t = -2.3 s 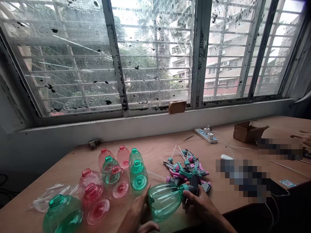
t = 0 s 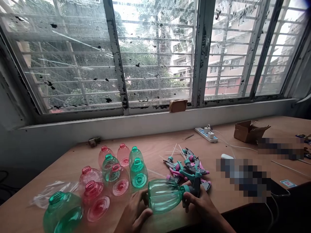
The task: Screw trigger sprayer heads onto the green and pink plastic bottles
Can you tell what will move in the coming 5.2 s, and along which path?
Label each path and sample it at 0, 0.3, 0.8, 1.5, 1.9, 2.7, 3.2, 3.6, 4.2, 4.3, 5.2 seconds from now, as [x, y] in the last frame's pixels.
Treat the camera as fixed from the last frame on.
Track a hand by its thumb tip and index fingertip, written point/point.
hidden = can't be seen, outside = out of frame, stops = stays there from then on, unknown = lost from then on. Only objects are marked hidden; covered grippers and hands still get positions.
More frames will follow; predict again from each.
green plastic bottle: [165, 195] [167, 195] [164, 198] [166, 198] [165, 197] [166, 193] [167, 192] [164, 192] [166, 190] [165, 189] [167, 191]
left hand: [150, 210]/[152, 191] [157, 218]/[147, 181] [147, 211]/[150, 187] [154, 217]/[146, 181] [152, 213]/[151, 192] [153, 208]/[149, 183] [156, 215]/[147, 181] [150, 205]/[151, 196] [150, 203]/[151, 185] [150, 202]/[152, 188] [153, 206]/[151, 188]

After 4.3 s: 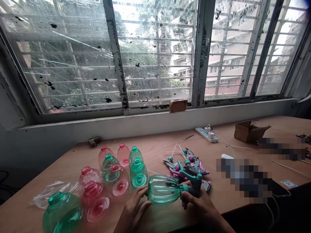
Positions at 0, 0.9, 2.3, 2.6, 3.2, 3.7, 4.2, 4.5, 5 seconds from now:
green plastic bottle: [164, 190] [166, 192] [166, 195] [165, 194] [163, 197] [165, 195] [163, 192] [166, 195] [166, 195]
left hand: [149, 202]/[151, 189] [153, 207]/[151, 189] [154, 212]/[148, 184] [153, 216]/[148, 187] [148, 212]/[147, 183] [152, 208]/[147, 181] [151, 209]/[150, 190] [152, 209]/[148, 182] [155, 213]/[147, 181]
right hand: [183, 191]/[182, 188] [185, 188]/[185, 188] [184, 190]/[183, 189] [184, 193]/[182, 189] [182, 197]/[180, 191] [184, 190]/[184, 192] [182, 194]/[180, 189] [185, 191]/[184, 192] [185, 191]/[186, 194]

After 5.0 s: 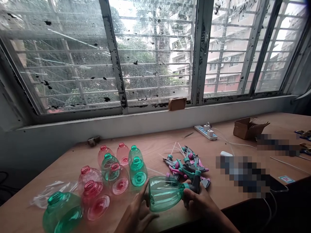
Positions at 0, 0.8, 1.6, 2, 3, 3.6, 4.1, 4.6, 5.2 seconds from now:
green plastic bottle: [166, 193] [164, 191] [163, 201] [165, 204] [162, 195] [161, 195] [161, 201] [163, 192] [159, 201]
grey and teal trigger sprayer head: [195, 183] [194, 183] [193, 185] [194, 183] [194, 188] [193, 189] [192, 191] [194, 188] [190, 195]
left hand: [155, 211]/[147, 179] [151, 203]/[147, 179] [148, 216]/[148, 181] outside/[152, 186] [148, 208]/[145, 179] [151, 208]/[149, 194] [145, 207]/[147, 214] [148, 209]/[151, 201] [141, 201]/[148, 191]
right hand: [184, 188]/[185, 192] [183, 189]/[183, 190] [183, 194]/[182, 190] [184, 190]/[182, 190] [181, 195]/[179, 189] [179, 199]/[178, 189] [180, 203]/[177, 191] [181, 196]/[179, 188] [178, 208]/[175, 193]

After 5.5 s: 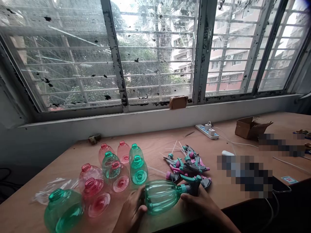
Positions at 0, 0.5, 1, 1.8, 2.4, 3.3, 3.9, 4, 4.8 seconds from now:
green plastic bottle: [161, 197] [161, 190] [160, 196] [161, 198] [159, 210] [162, 193] [159, 203] stops
grey and teal trigger sprayer head: [192, 186] [192, 189] [193, 195] [194, 196] [195, 207] [196, 202] [193, 202] [193, 213] [193, 222]
left hand: [144, 206]/[149, 187] [148, 201]/[144, 177] [152, 215]/[146, 177] [150, 220]/[145, 178] [144, 182]/[155, 184] [145, 189]/[149, 175] [138, 201]/[147, 178] [132, 190]/[146, 178] [136, 196]/[150, 181]
right hand: [180, 196]/[178, 188] [179, 194]/[179, 187] [181, 201]/[178, 192] [179, 199]/[179, 196] [178, 209]/[177, 201] [178, 201]/[179, 196] [178, 201]/[180, 206] [174, 212]/[175, 206] [182, 226]/[179, 210]

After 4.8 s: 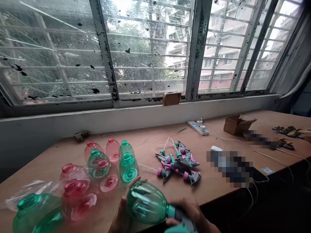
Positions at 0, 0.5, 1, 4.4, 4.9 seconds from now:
green plastic bottle: [147, 203] [140, 207] [146, 204] [176, 133] [176, 133]
grey and teal trigger sprayer head: [182, 220] [177, 210] [174, 194] [175, 121] [175, 121]
left hand: [123, 197]/[139, 180] [127, 201]/[132, 187] [124, 199]/[137, 183] [160, 229]/[162, 199] [159, 225]/[162, 198]
right hand: [170, 225]/[168, 208] [161, 203]/[164, 206] [167, 220]/[171, 188] unknown

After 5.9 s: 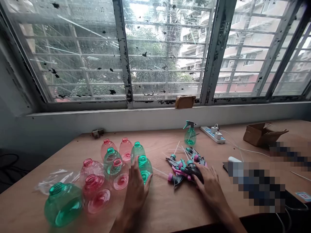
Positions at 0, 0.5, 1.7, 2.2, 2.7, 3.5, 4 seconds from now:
green plastic bottle: [145, 170] [151, 190] [157, 190] [159, 191] [159, 192] [160, 193] [159, 196]
grey and teal trigger sprayer head: [194, 172] [204, 174] [187, 195] [188, 194] [188, 194] [190, 195] [189, 197]
left hand: [149, 173]/[140, 156] [151, 197]/[143, 181] [153, 196]/[145, 175] [144, 193]/[148, 177] [145, 197]/[146, 178] [147, 204]/[145, 181] [144, 190]/[148, 182]
right hand: [195, 174]/[192, 164] [201, 171]/[199, 169] [178, 198]/[177, 188] [178, 197]/[177, 187] [177, 198]/[177, 190] [179, 198]/[177, 191] [178, 202]/[176, 192]

